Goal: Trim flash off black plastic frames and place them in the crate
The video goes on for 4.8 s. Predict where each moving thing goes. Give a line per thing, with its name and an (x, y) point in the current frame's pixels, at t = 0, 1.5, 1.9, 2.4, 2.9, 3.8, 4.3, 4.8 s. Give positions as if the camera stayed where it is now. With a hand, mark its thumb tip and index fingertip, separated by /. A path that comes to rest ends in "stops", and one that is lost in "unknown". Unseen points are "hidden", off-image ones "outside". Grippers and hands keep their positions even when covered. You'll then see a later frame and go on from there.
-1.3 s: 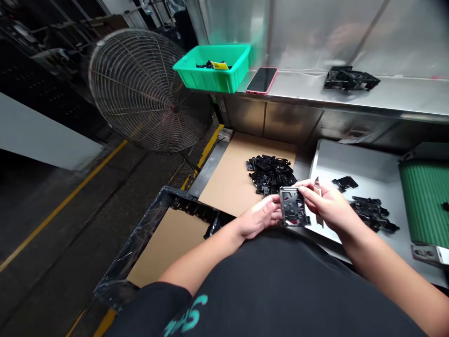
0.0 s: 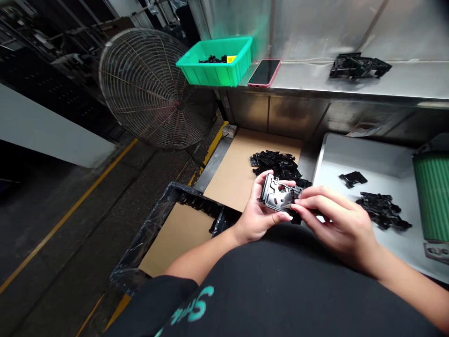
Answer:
black plastic frame: (279, 196) (286, 193) (284, 196) (289, 213) (282, 194) (285, 191) stops
metal trimming knife: (310, 212) (331, 210) (329, 213) (333, 202) (331, 224) (347, 233) (338, 223) (337, 220)
left hand: (291, 219)/(272, 172) (274, 200)/(273, 168) (286, 232)/(269, 165) (278, 253)/(278, 179) (283, 244)/(264, 165) (287, 240)/(266, 164) (287, 240)/(269, 161) (282, 236)/(271, 162)
right hand: (299, 209)/(301, 213) (298, 214)/(303, 199) (300, 219)/(306, 208) (305, 217)/(297, 187) (296, 225)/(302, 194) (304, 219)/(311, 212) (301, 218)/(311, 194) (301, 217)/(305, 194)

